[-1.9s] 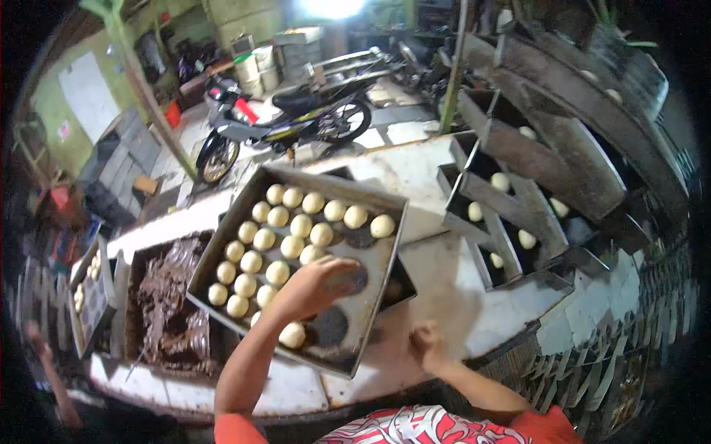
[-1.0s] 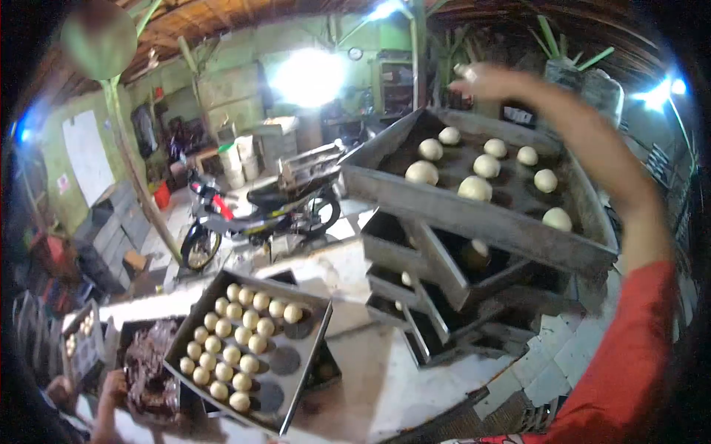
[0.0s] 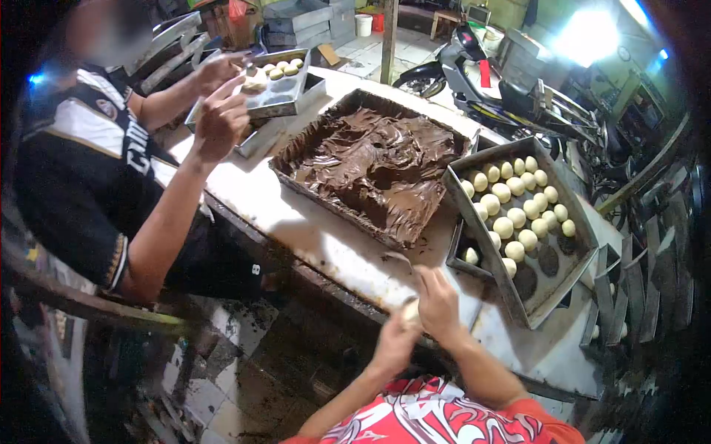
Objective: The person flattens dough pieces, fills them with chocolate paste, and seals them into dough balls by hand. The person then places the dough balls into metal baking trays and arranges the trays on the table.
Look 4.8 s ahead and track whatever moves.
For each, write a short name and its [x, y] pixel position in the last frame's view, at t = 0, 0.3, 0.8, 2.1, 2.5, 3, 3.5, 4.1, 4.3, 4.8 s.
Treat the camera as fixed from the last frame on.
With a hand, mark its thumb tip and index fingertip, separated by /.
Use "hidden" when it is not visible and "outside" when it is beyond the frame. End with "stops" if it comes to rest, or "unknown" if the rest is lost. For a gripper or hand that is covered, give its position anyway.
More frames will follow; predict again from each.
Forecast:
chocolate-coated metal spoon: [400, 260] [410, 240] [416, 250] hidden hidden hidden hidden hidden hidden [430, 274]
pale dough ball: [411, 313] [401, 276] [341, 249] [541, 358] [532, 356] [503, 413] hidden outside outside outside
left hand: [416, 324]/[410, 300] [408, 270]/[409, 261] [318, 252]/[344, 225] [549, 356]/[563, 343] [530, 366]/[536, 357] [570, 430]/[573, 427] outside outside outside [474, 441]/[498, 412]
right hand: [432, 272]/[429, 262] [431, 238]/[429, 229] [421, 277]/[419, 250] [557, 361]/[558, 357] [558, 344]/[559, 345] outside/[525, 439] unknown

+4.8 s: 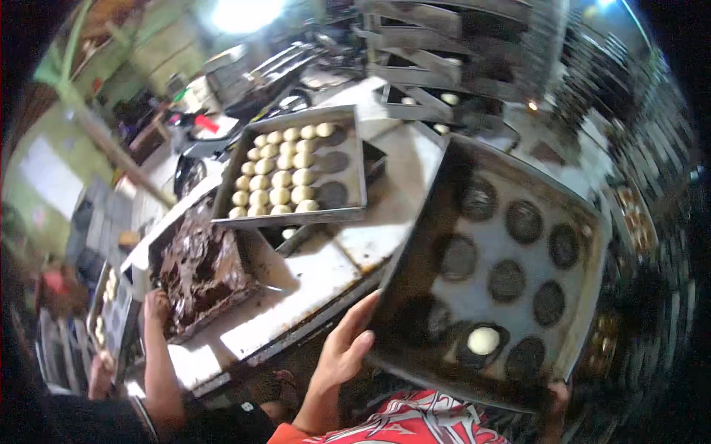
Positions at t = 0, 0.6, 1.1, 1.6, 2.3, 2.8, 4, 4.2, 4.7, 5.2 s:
square metal baking tray with nine dark round marks: [491, 275] [278, 141] [277, 154] stops
chocolate-coated metal spoon: [270, 287] [270, 287] [270, 287] [270, 287] [270, 287] [215, 297] [299, 295] stops
pale dough ball: [483, 341] [289, 150] [289, 163] stops
pale dough ball: hidden hidden hidden hidden [309, 326] [252, 318] [389, 255] [407, 213] [404, 194] [431, 209]
left hand: [376, 331]/[372, 291] [233, 214]/[209, 196] [273, 243]/[266, 233] [333, 253]/[339, 245] [305, 325]/[293, 317] [242, 320]/[237, 309] [392, 249]/[368, 244] [402, 209]/[392, 205] [417, 178]/[407, 180] [397, 242]/[379, 231]
right hand: [554, 379]/[555, 371] [352, 103]/[346, 98] [305, 206]/[310, 206] [318, 206]/[315, 196] [271, 284]/[270, 274] [214, 292]/[210, 289] [389, 244]/[382, 243] [424, 215]/[417, 206] [435, 206]/[425, 199] [423, 209]/[419, 204]

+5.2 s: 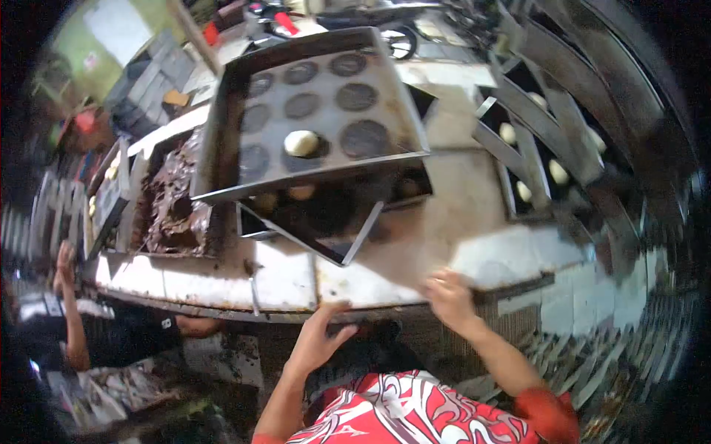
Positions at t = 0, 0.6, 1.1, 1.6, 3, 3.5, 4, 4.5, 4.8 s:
chocolate-coated metal spoon: [253, 286] [253, 286] [253, 286] [253, 286] [172, 261] [278, 296] [257, 284] [238, 273] [228, 266]
pale dough ball: [441, 284] [434, 230] [351, 134] stops
pale dough ball: hidden hidden hidden [288, 331] [167, 269] [273, 330] [425, 280] [448, 277] [439, 264]
left hand: [356, 327]/[348, 299] [260, 249]/[261, 226] [213, 320]/[213, 309] [248, 354]/[261, 335] [130, 285]/[138, 270] [234, 343]/[243, 315] [440, 284]/[437, 265] [306, 278]/[303, 253] [278, 232]/[268, 213]
right hand: [431, 282]/[430, 273] [421, 224]/[423, 202] [275, 206]/[294, 209] [263, 375]/[266, 358] [167, 269]/[156, 262] [249, 296]/[249, 292] [446, 303]/[443, 293] [431, 275]/[432, 269] [430, 253]/[434, 250]

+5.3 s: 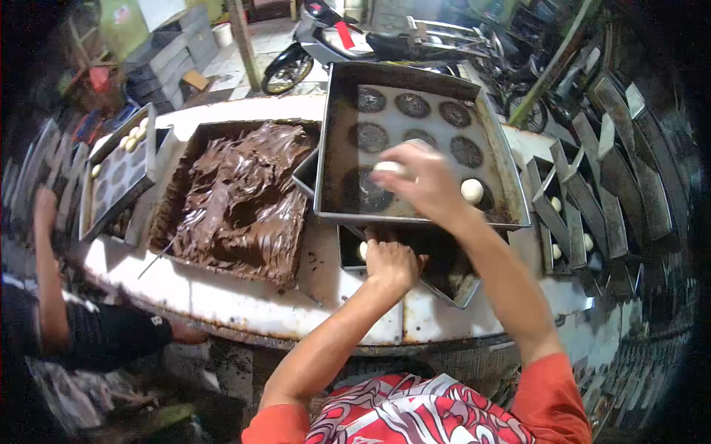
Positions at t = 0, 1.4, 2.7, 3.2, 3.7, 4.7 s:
chocolate-coated metal spoon: [304, 294] [244, 258] [315, 292] stops
pale dough ball: [389, 172] [420, 220] stops
pale dough ball: hidden [261, 326] [489, 338] [480, 318] [482, 311] [417, 132]
left hand: [426, 255]/[399, 261] [246, 340]/[248, 315] [487, 335]/[485, 316] [492, 317]/[497, 312] [495, 338]/[502, 303] [333, 211]/[317, 183]
right hand: [393, 179]/[397, 166] [245, 263]/[248, 260] [516, 354]/[519, 340] [504, 334]/[503, 325] [492, 309]/[492, 301] [420, 123]/[424, 111]

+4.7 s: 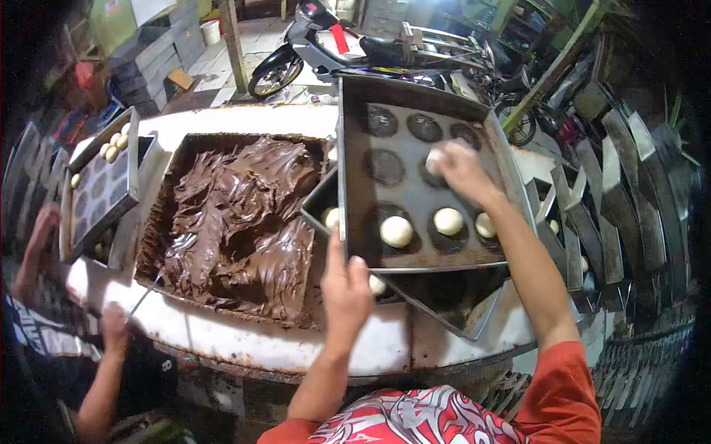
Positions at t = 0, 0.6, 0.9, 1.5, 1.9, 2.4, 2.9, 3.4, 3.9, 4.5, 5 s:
square metal baking tray with nine dark round marks: [428, 174] [447, 187] stops
chocolate-coated metal spoon: [327, 331] [327, 331] [327, 331] [327, 331] [250, 323] [231, 334] [320, 327] [320, 327] [320, 327] [320, 327] hidden
pale dough ball: [437, 162] [450, 178] stops
pale dough ball: hidden hidden hidden [335, 406] [295, 373] [234, 338] [322, 411] [485, 352] [511, 338] [506, 330] [504, 340]
left hand: [360, 259]/[339, 225] [342, 205]/[337, 206] [336, 203]/[337, 195] [332, 411]/[323, 393] [283, 389]/[282, 358] [213, 354]/[218, 328] [325, 443]/[308, 403] [497, 356]/[495, 338] [518, 334]/[515, 321] [464, 372]/[474, 354] [362, 244]/[354, 236]
right hand: [446, 157]/[448, 142] [570, 327]/[576, 301] [551, 359]/[547, 339] [350, 361]/[357, 335] [252, 330]/[254, 324] [235, 338]/[230, 331] [338, 342]/[335, 328] [511, 374]/[515, 367] [532, 364]/[537, 351] [508, 334]/[509, 328] [501, 342]/[502, 331]

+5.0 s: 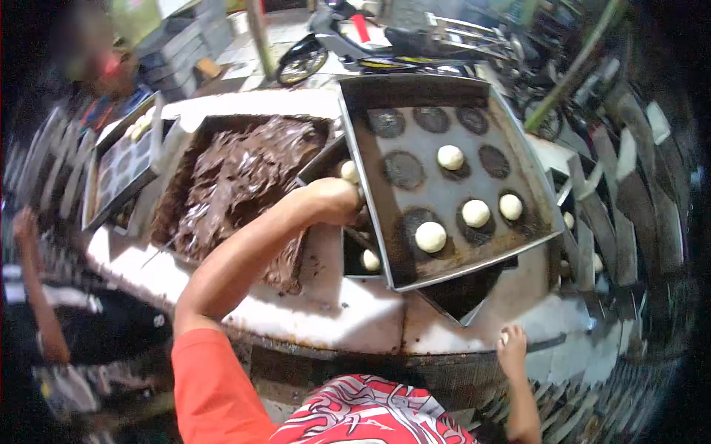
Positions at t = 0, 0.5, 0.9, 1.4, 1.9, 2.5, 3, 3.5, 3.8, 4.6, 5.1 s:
chocolate-coated metal spoon: hidden hidden hidden [250, 307] [222, 275] [333, 306] [333, 306] hidden hidden hidden [298, 290]
pale dough ball: [505, 337] [398, 176] [405, 170] stops
pale dough ball: hidden [331, 159] [316, 377] [276, 342] [242, 303] [323, 360] [506, 322] [521, 312] [502, 308] [377, 122] [363, 130]
pale dough ball: hidden hidden hidden hidden hidden hidden hidden hidden [347, 168] [304, 380] [297, 385]
left hand: [350, 214]/[344, 207] [316, 178]/[309, 166] [315, 390]/[313, 372] [266, 347]/[264, 325] [206, 303]/[220, 293] [319, 381]/[308, 326] [522, 325]/[521, 312] [418, 350]/[424, 328] [334, 182]/[342, 172] [291, 383]/[307, 361] [302, 396]/[302, 370]
right hand: [500, 338]/[503, 326] [406, 151]/[407, 147] [337, 396]/[332, 379] [257, 317]/[258, 314] [223, 276]/[227, 274] [360, 324]/[357, 311] [530, 331]/[530, 326] [519, 305]/[518, 301] [497, 297]/[500, 292] [381, 132]/[375, 122] [304, 297]/[315, 281]

